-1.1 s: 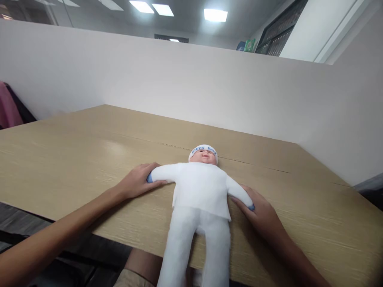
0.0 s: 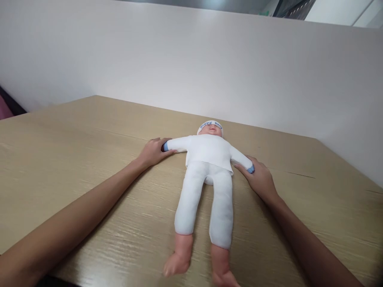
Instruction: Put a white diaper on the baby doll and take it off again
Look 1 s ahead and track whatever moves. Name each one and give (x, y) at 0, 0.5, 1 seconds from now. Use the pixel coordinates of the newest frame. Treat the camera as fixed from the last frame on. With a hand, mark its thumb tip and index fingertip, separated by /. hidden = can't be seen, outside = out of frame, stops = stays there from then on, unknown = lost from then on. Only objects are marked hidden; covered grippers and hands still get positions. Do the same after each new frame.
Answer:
baby doll in white outfit: (209, 163) (208, 160) (211, 180)
left hand: (177, 150)/(172, 140) (172, 153)/(169, 141) (148, 206)/(149, 183)
right hand: (237, 163)/(241, 157) (243, 169)/(248, 160) outside

